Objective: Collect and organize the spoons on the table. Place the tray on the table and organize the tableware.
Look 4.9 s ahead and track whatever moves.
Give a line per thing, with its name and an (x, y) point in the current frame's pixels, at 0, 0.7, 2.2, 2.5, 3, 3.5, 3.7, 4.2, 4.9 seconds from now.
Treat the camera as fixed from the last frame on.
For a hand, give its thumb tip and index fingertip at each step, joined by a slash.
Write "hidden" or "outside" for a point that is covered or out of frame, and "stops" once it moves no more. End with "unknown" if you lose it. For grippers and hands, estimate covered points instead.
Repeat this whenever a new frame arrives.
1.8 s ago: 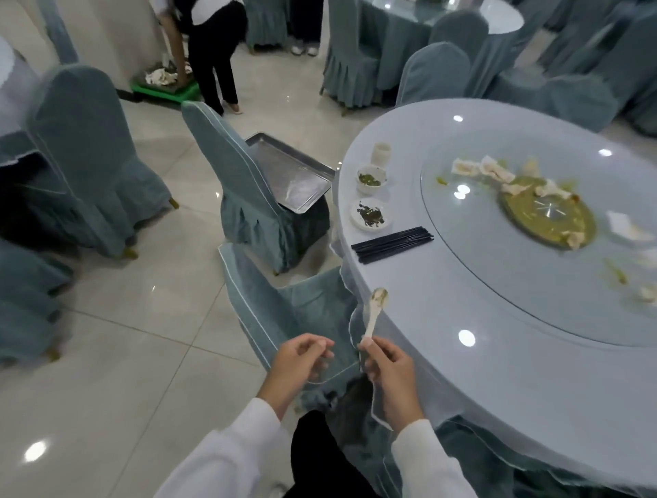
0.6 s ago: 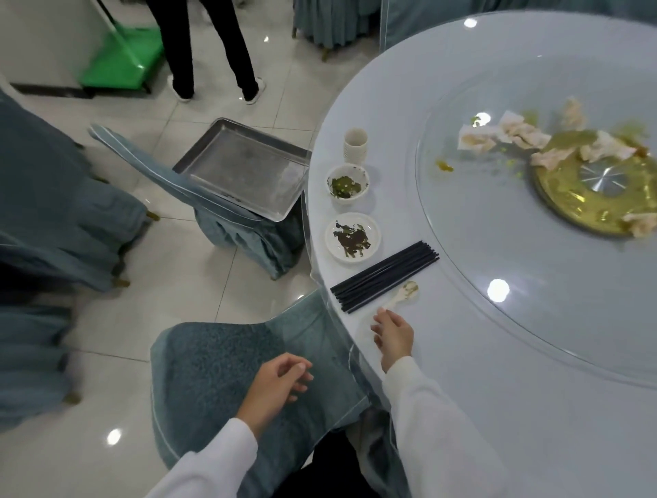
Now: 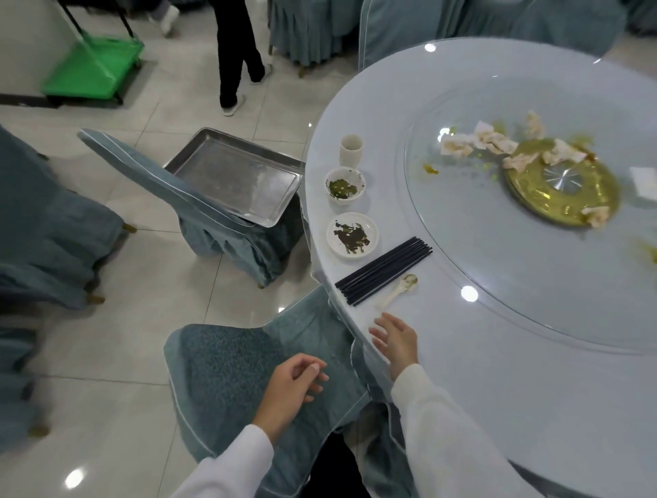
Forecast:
left hand: (314, 368)/(324, 370) (184, 405)/(195, 406) (74, 150)/(83, 151) (35, 99)/(44, 99) (73, 74)/(80, 75) (140, 56)/(144, 62) (165, 67)/(169, 73) (206, 85)/(207, 90) (231, 130)/(234, 135)
right hand: (382, 320)/(383, 315) (285, 385)/(277, 378) (159, 163)/(154, 158) (118, 119)/(110, 113) (134, 104)/(133, 104) (164, 111)/(165, 107) (173, 120)/(173, 114) (174, 134)/(179, 133) (191, 178)/(197, 179)

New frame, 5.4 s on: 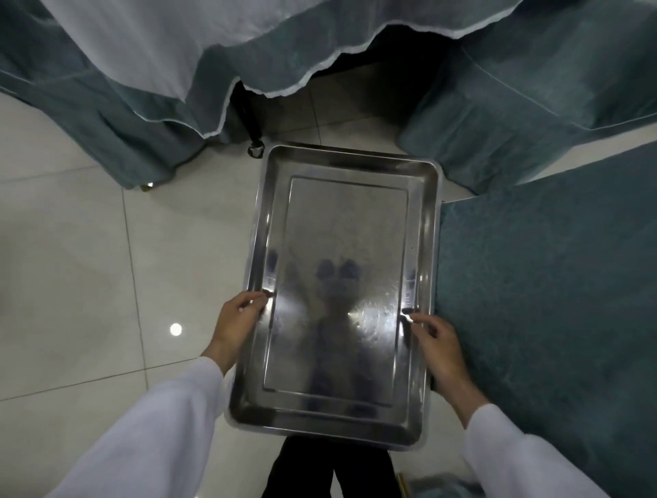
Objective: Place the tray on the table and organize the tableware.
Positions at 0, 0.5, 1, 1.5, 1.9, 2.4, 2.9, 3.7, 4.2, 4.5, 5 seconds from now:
steel tray: (341, 292) (315, 295) (283, 299) (116, 276) outside outside outside outside outside outside outside
left hand: (264, 297)/(269, 298) (231, 288)/(229, 303) (29, 287)/(91, 312) unknown
right hand: (414, 325)/(406, 317) (403, 303)/(395, 319) (450, 314)/(435, 348) (283, 275)/(334, 327) unknown

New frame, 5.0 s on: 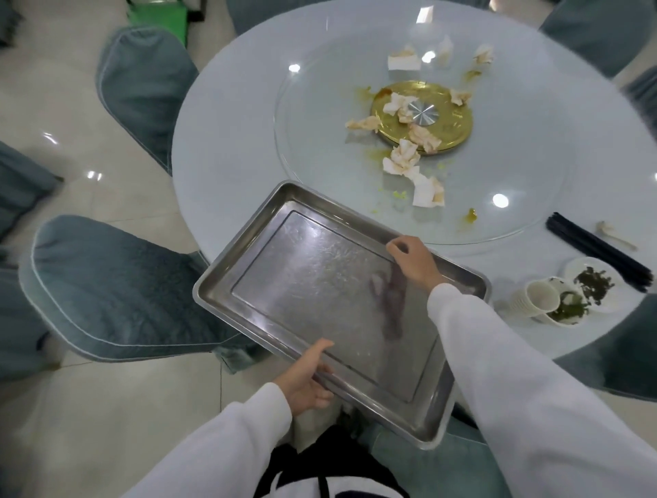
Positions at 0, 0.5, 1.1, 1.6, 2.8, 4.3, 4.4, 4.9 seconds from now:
stack of white cups: (530, 301) (530, 301) (530, 301) (530, 301) (534, 296) (466, 269) stops
left hand: (336, 345)/(332, 375) (358, 349)/(361, 380) (365, 349)/(365, 357) (390, 303)/(392, 309) (392, 300)/(395, 308) (397, 294)/(400, 301) (395, 295)/(398, 302) (393, 297)/(395, 304)
right hand: (389, 247)/(389, 252) (408, 304)/(404, 299) (428, 343)/(424, 333) (504, 323)/(533, 324) (516, 283)/(563, 288) (543, 323)/(534, 325) (548, 321)/(536, 325) (552, 325)/(544, 325)

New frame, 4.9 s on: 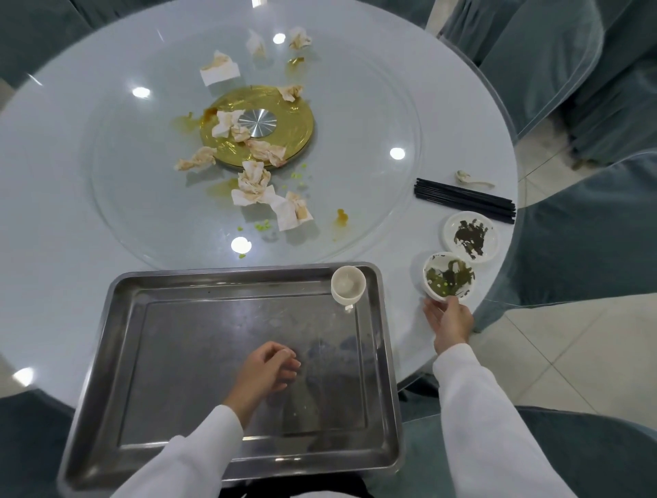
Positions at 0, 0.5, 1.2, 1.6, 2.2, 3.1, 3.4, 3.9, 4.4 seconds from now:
white bowl with green leftovers: (449, 278) (441, 300) (360, 338) (350, 337) stops
left hand: (286, 352)/(291, 360) (303, 361)/(307, 368) (290, 389)/(294, 394) (277, 378)/(281, 384) (279, 383)/(284, 389) outside outside outside outside
right hand: (447, 299)/(442, 299) (446, 324)/(443, 322) (370, 364)/(366, 361) (356, 360)/(353, 354) (352, 373)/(348, 376) outside outside outside outside

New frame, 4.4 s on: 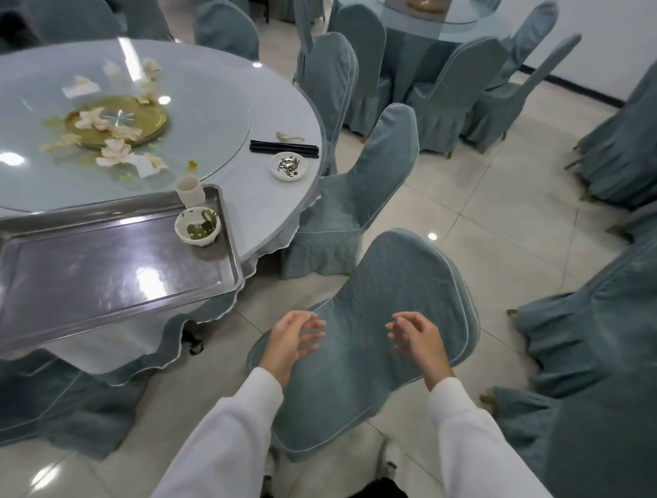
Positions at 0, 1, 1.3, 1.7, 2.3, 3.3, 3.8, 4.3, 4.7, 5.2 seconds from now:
chair with teal cover: (370, 329) (365, 317) (368, 317) (363, 318) (354, 321) (329, 346) (329, 340) (335, 333) (336, 329) (317, 320)
left hand: (309, 316)/(315, 318) (474, 287)/(448, 272) (474, 294)/(446, 270) (461, 297)/(442, 271) (448, 305)/(432, 278) (433, 340)/(408, 315) (431, 348)/(412, 333) (422, 342)/(409, 335) (396, 345)/(389, 331) (340, 344)/(335, 327)
right hand: (400, 320)/(393, 320) (486, 320)/(478, 317) (491, 319)/(485, 319) (490, 323)/(481, 326) (475, 338)/(463, 339) (427, 285)/(405, 280) (409, 279)/(394, 278) (407, 279)/(397, 277) (407, 284)/(401, 278) (384, 293)/(378, 282)

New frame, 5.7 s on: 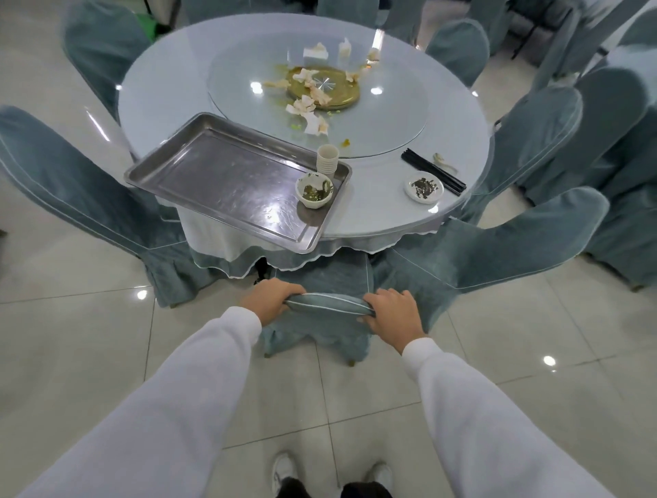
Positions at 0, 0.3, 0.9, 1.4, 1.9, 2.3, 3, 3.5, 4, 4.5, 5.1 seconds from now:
small white plate with dark leftovers: (423, 188) (423, 188) (423, 188) (423, 188) (423, 188) (423, 188) (423, 188) (425, 192) (396, 208) (327, 215) (288, 223)
left hand: (283, 304)/(303, 295) (275, 294)/(293, 288) (287, 285)/(304, 277) (339, 253)/(348, 250) (361, 234)/(368, 233) (362, 211)/(370, 209) (358, 214)/(366, 211) (364, 211)/(369, 207) (358, 213)/(363, 206) (308, 213)/(303, 206) (269, 227)/(266, 220)
right hand: (359, 315)/(369, 304) (349, 305)/(356, 293) (353, 297)/(355, 287) (401, 253)/(396, 252) (409, 235)/(401, 234) (427, 223)/(420, 222) (435, 201)/(432, 205) (435, 203)/(437, 205) (413, 218)/(416, 216) (348, 219)/(349, 215) (338, 221)/(334, 221)

